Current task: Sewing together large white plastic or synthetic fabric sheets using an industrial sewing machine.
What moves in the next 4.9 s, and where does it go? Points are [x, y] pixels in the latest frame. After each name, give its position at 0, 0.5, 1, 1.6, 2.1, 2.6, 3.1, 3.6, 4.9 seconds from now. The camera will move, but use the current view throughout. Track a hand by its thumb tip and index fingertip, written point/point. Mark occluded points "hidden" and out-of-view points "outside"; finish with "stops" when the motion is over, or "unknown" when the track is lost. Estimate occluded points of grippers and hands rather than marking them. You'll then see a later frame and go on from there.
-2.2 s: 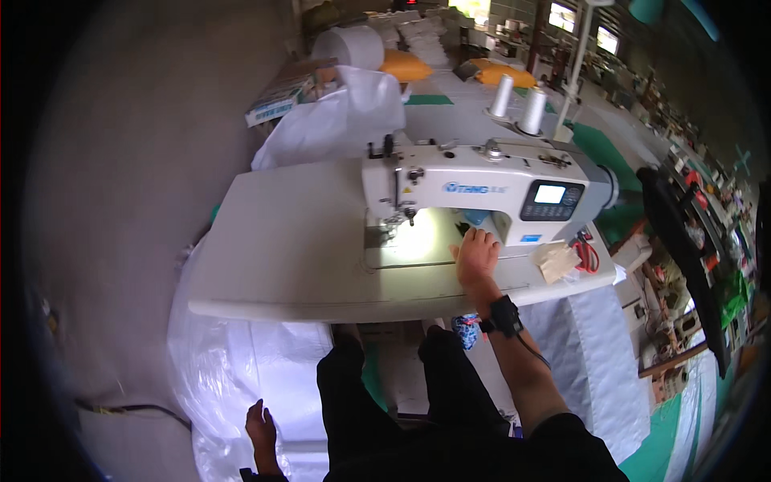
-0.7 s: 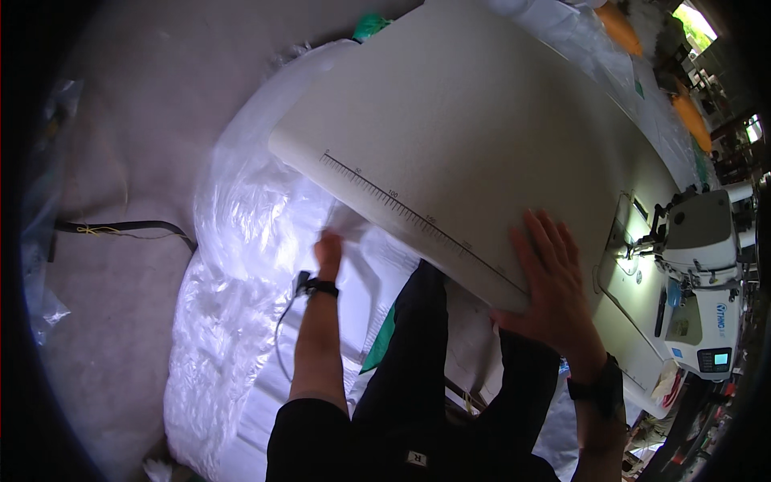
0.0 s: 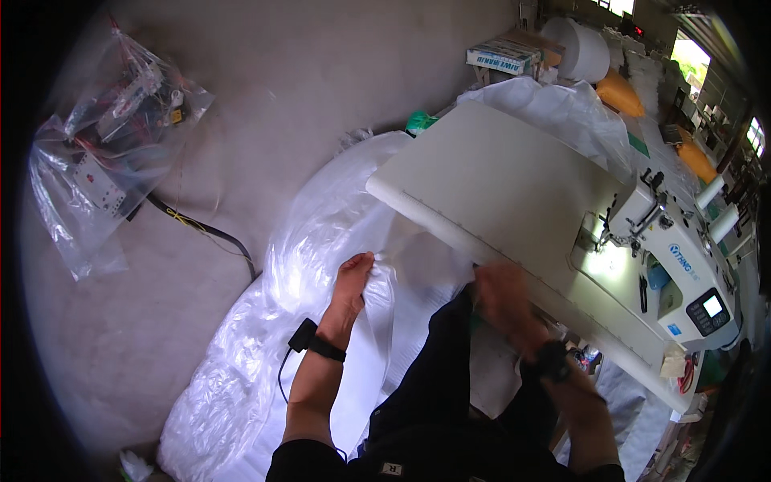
white woven fabric sheet: [367, 337] [396, 341] [405, 359] [390, 364] [498, 279] [511, 304] [499, 326] [511, 341] [508, 312]
left hand: [379, 254]/[383, 256] [389, 289]/[396, 289] [287, 241]/[297, 249] [365, 266]/[371, 256] [157, 124]/[159, 128] [479, 247]/[503, 191] [481, 267]/[487, 262] [331, 84]/[327, 81] [514, 226]/[497, 194]
right hand: [481, 293]/[487, 274] [444, 310]/[430, 307] [482, 341]/[477, 338] [471, 333]/[472, 324] [668, 393]/[667, 385] [592, 418]/[616, 400] [568, 346]/[573, 338] [629, 449]/[620, 448] [635, 378]/[639, 367]

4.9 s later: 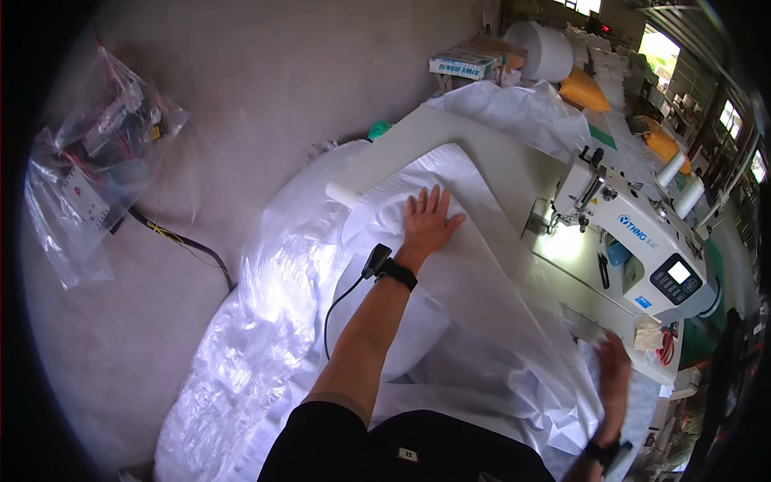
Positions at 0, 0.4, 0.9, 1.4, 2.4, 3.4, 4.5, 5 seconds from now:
white woven fabric sheet: [464, 301] [434, 293] [438, 305] [441, 314] [434, 314] hidden [437, 310] [432, 311]
left hand: [458, 218]/[441, 191] [431, 212]/[418, 181] [409, 203]/[392, 156] [430, 241]/[420, 184] [390, 227]/[388, 207] [399, 251]/[396, 247] [340, 246]/[342, 216] [358, 237]/[360, 212]
right hand: [601, 350]/[603, 339] [491, 273]/[507, 238] unknown

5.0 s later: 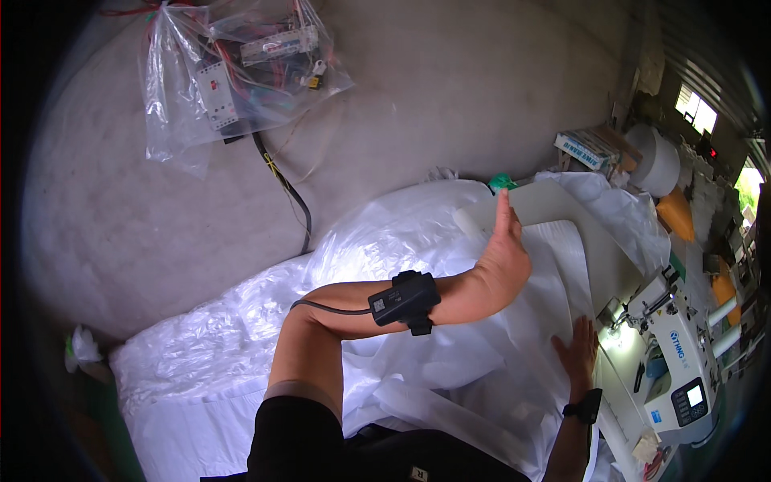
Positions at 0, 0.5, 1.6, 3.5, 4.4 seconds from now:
white woven fabric sheet: [494, 355] [491, 348] [521, 321] [488, 347] [522, 393]
clear plastic sheet: [283, 283] [283, 283] [283, 283] [283, 283] [470, 278]
left hand: [496, 265]/[504, 246] [489, 282]/[491, 277] [527, 280]/[527, 259] [420, 256]/[421, 260] [421, 408]/[423, 410]
right hand: [556, 341]/[584, 319] [558, 340]/[583, 319] [542, 342]/[541, 322] [562, 282]/[572, 264] [602, 278]/[587, 261]

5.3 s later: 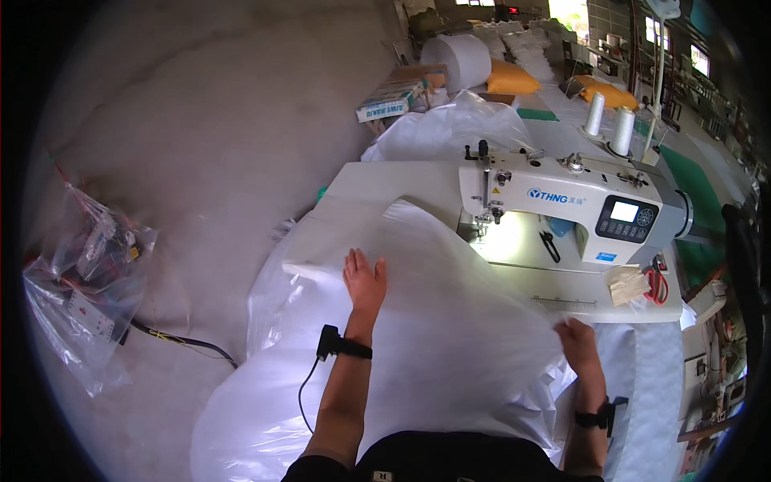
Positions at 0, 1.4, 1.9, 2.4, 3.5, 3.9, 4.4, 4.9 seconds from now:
white woven fabric sheet: [440, 331] [443, 364] [451, 360] [453, 368] [453, 364] [445, 361] [438, 360] [436, 365]
clear plastic sheet: [392, 355] [414, 356] [422, 351] [423, 357] [420, 355] [414, 350] [412, 346] [413, 353]
left hand: [383, 260]/[361, 248] [453, 298]/[462, 277] [494, 260]/[487, 252] [485, 253]/[474, 248] [479, 250]/[474, 249] [486, 260]/[476, 255] [458, 237]/[454, 233] [456, 250]/[450, 247]
right hand: [560, 329]/[560, 330] [454, 318]/[459, 298] [463, 311]/[478, 273] [471, 313]/[477, 285] [475, 309]/[478, 286] [476, 315]/[477, 295] [473, 314]/[482, 288] [459, 327]/[471, 305]

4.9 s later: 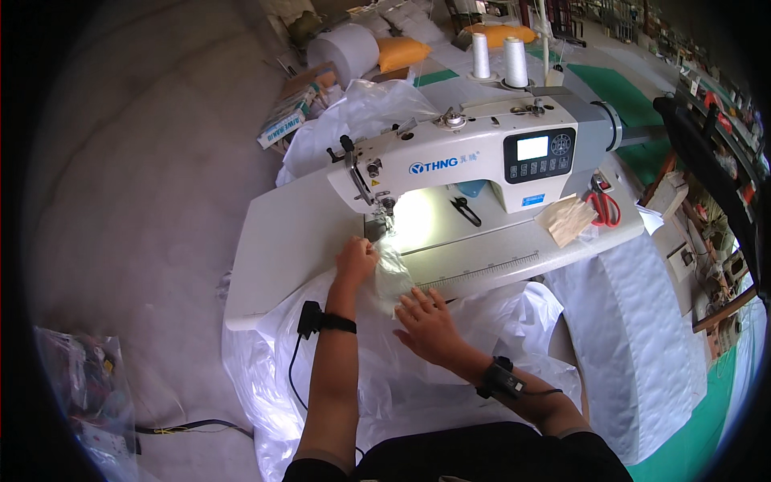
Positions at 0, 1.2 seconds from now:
white woven fabric sheet: [404, 368] [402, 351]
left hand: [374, 250]/[368, 249] [383, 236]/[382, 239]
right hand: [400, 330]/[404, 303] [398, 266]/[394, 241]

